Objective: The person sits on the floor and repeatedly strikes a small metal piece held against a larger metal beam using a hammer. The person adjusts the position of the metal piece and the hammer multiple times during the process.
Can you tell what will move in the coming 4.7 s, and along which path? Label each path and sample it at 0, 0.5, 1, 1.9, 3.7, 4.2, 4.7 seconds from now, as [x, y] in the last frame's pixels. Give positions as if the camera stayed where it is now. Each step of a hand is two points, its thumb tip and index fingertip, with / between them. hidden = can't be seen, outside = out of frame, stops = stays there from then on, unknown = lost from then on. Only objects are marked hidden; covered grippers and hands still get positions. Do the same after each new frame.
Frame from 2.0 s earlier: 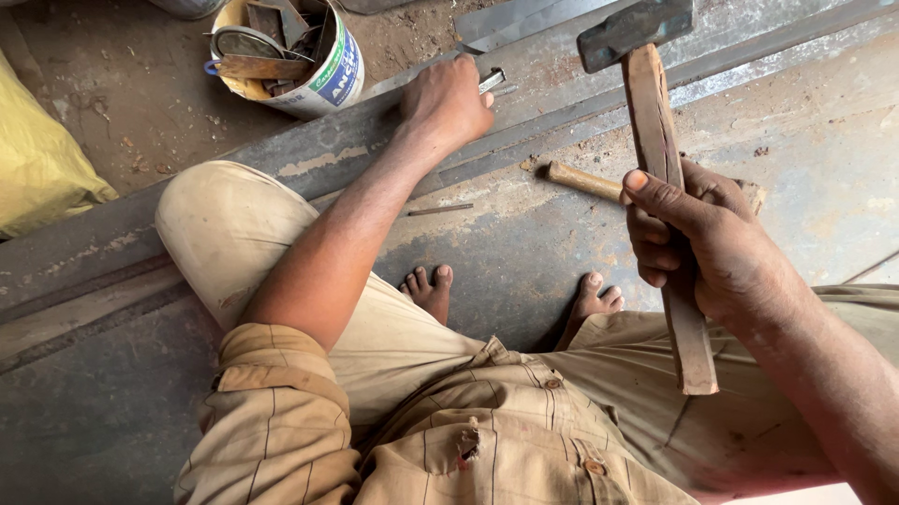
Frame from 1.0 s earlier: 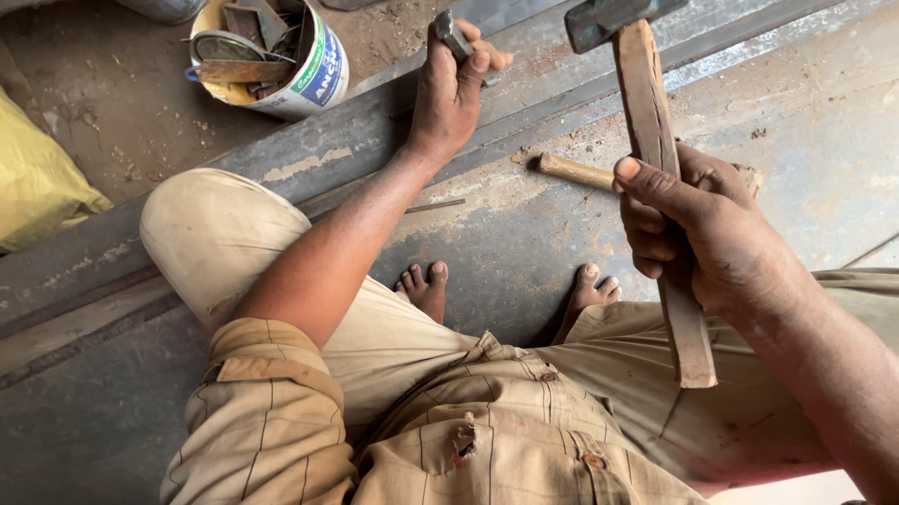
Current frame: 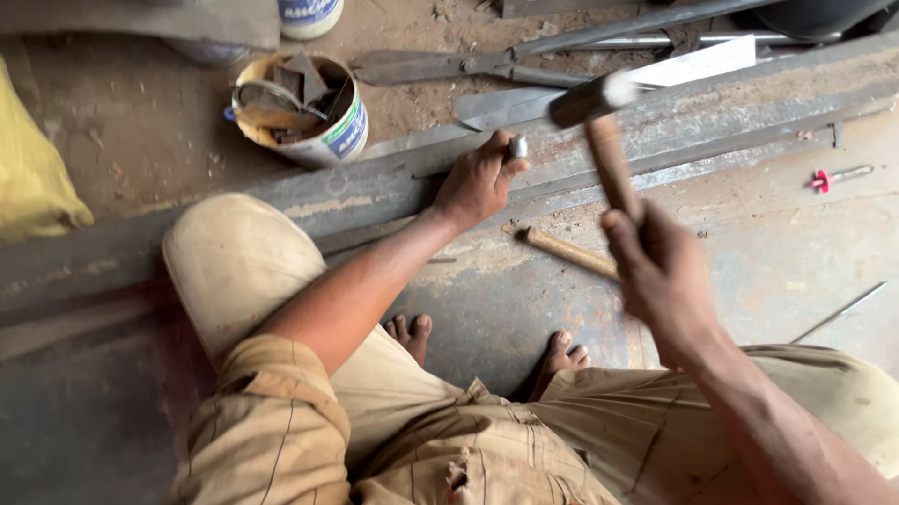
steel hammer with wooden handle: [611, 161] [637, 183] [676, 166] [684, 169] [653, 211] [674, 274] [655, 206]
short steel chisel: [515, 150] [515, 150] [482, 120] [496, 136] hidden [518, 151] hidden
left hand: [520, 162]/[512, 155] [520, 161]/[510, 152] [499, 134]/[501, 142] [513, 155]/[509, 155] unknown
right hand: [617, 229]/[615, 243] [617, 252]/[628, 254] [653, 220]/[645, 240] [659, 228]/[650, 241] [644, 243]/[636, 254] [680, 249]/[662, 259] [643, 248]/[636, 259]

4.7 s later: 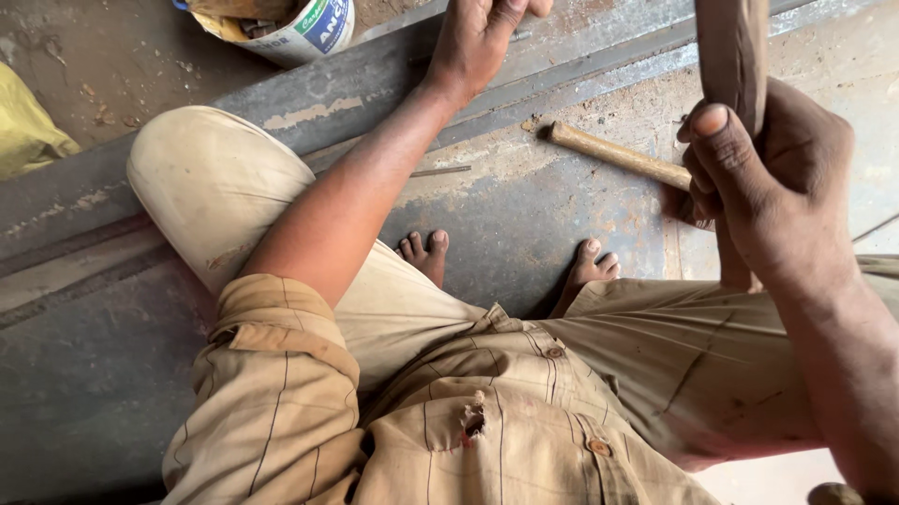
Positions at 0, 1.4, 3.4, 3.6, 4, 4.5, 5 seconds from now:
steel hammer with wooden handle: [732, 63] [770, 48] hidden hidden [766, 84] [757, 85] [841, 117]
short steel chisel: hidden outside hidden hidden [503, 0] outside [560, 2]
right hand: [709, 126]/[694, 144] [731, 100]/[725, 137] unknown

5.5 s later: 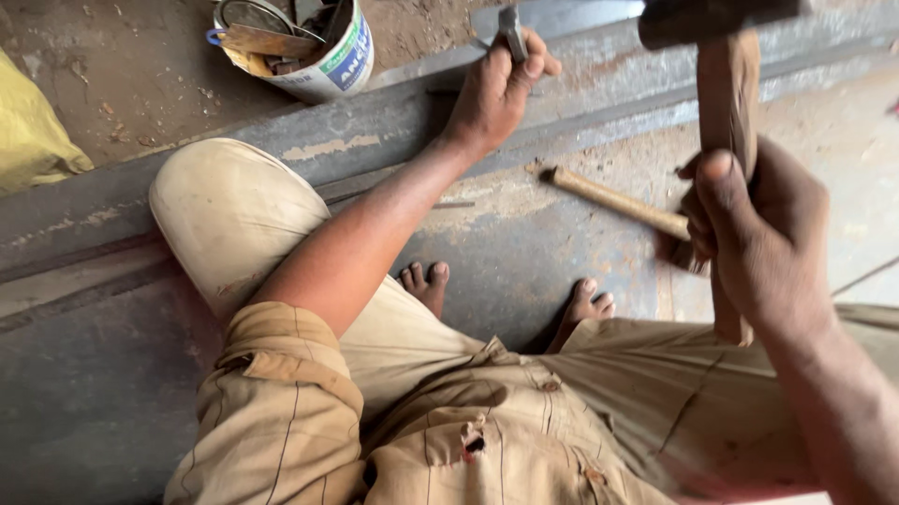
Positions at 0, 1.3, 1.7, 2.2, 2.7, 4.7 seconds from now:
steel hammer with wooden handle: [728, 112] [762, 117] [771, 115] [783, 201] [688, 112] [616, 60]
short steel chisel: [514, 38] [517, 37] [519, 46] [545, 68] [512, 19] [507, 16]
left hand: [533, 60]/[540, 64] [534, 55]/[543, 65] [539, 70]/[536, 68] [549, 88]/[543, 78] [526, 30]/[528, 38] outside
right hand: [703, 170]/[683, 188] [710, 171]/[691, 190] [746, 162]/[714, 192] [826, 159]/[789, 160] [665, 152]/[662, 174] [610, 120]/[613, 149]

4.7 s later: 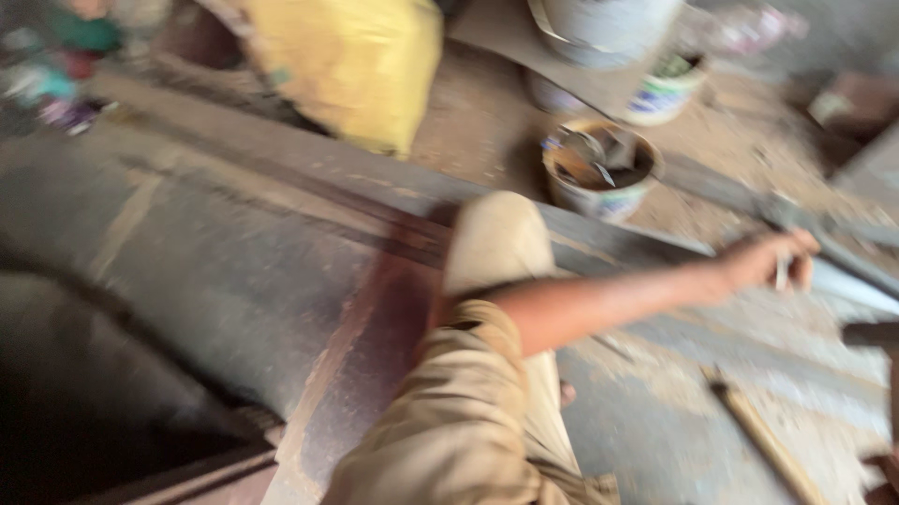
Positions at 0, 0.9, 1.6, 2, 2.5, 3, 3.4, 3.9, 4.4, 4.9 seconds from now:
steel hammer with wooden handle: [891, 368] outside outside outside outside outside outside outside outside outside
short steel chisel: [782, 269] [765, 279] [786, 285] [805, 306] [810, 314] [788, 291] [791, 298] [813, 326] [792, 269] [770, 288]
thin dark metal rod: [733, 290] [733, 290] [733, 290] [733, 290] [733, 290] [733, 290] [733, 290] [733, 290] [733, 290] [771, 322]
left hand: [833, 240]/[841, 262] [781, 309]/[783, 300] [805, 317]/[795, 303] [805, 329]/[792, 318] [814, 330]/[797, 322] [800, 320]/[792, 308] [797, 328]/[790, 319] [802, 338]/[801, 323] [800, 293]/[799, 297] [758, 303]/[743, 295]
right hand: [856, 411]/[840, 438] outside outside outside outside outside outside outside outside outside

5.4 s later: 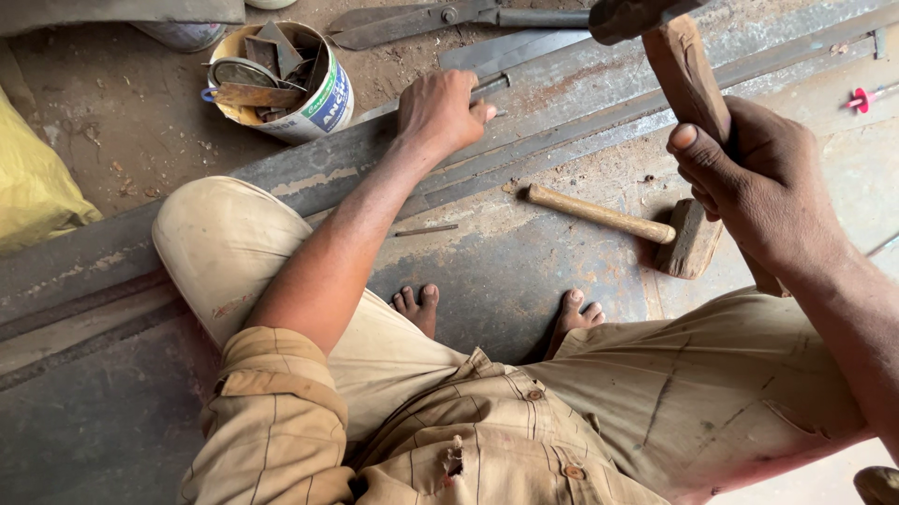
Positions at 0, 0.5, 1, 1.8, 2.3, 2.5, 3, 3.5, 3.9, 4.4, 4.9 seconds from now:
steel hammer with wooden handle: [694, 95] [687, 96] [686, 100] [673, 112] [780, 153] [712, 148] [594, 141] [661, 142] [678, 121] [674, 126] [668, 127]
short steel chisel: [486, 88] [471, 66] [466, 75] [496, 85] [516, 83] [507, 93] [498, 94] [488, 94] stops
thin dark metal rod: [494, 115] [427, 121] stops
left hand: [488, 111]/[470, 110] [487, 64]/[493, 68] [489, 89]/[487, 80] [509, 101]/[506, 98] [521, 100]/[514, 97] [505, 111]/[521, 95] [512, 99]/[511, 84] [518, 101]/[501, 90] [523, 103]/[513, 95] [520, 102]/[510, 94] [518, 102]/[507, 90]
right hand: [674, 134]/[684, 159] [669, 135]/[678, 158] [666, 141]/[677, 164] [659, 150]/[667, 170] [756, 108]/[733, 109] [636, 155]/[639, 156] [616, 197]/[611, 201] [658, 186]/[631, 177] [659, 154]/[636, 174] [652, 156]/[636, 175] [648, 159]/[635, 178]

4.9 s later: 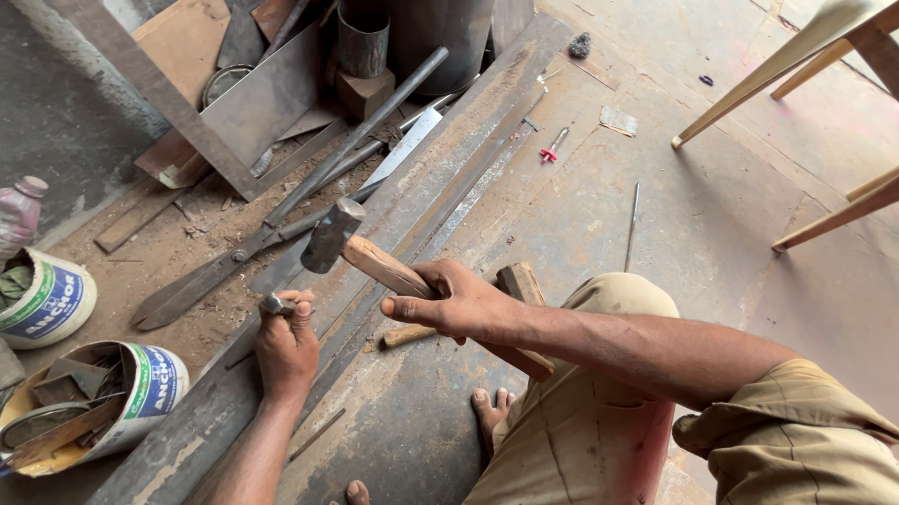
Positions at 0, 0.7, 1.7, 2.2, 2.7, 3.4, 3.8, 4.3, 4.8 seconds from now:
short steel chisel: [279, 306] [277, 306] [254, 300] [261, 300] [276, 281] [283, 311] stops
thin dark metal rod: [242, 359] [242, 359] [242, 359] [233, 305] [238, 296] [220, 337] [254, 330] [295, 322] [301, 316]
left hand: [306, 302]/[296, 296] [304, 299]/[302, 293] [274, 301]/[279, 294] [282, 305]/[290, 296] [279, 302]/[271, 295] [283, 343]/[250, 309] [291, 335]/[280, 337] [299, 334]/[284, 333] [303, 329]/[288, 324]

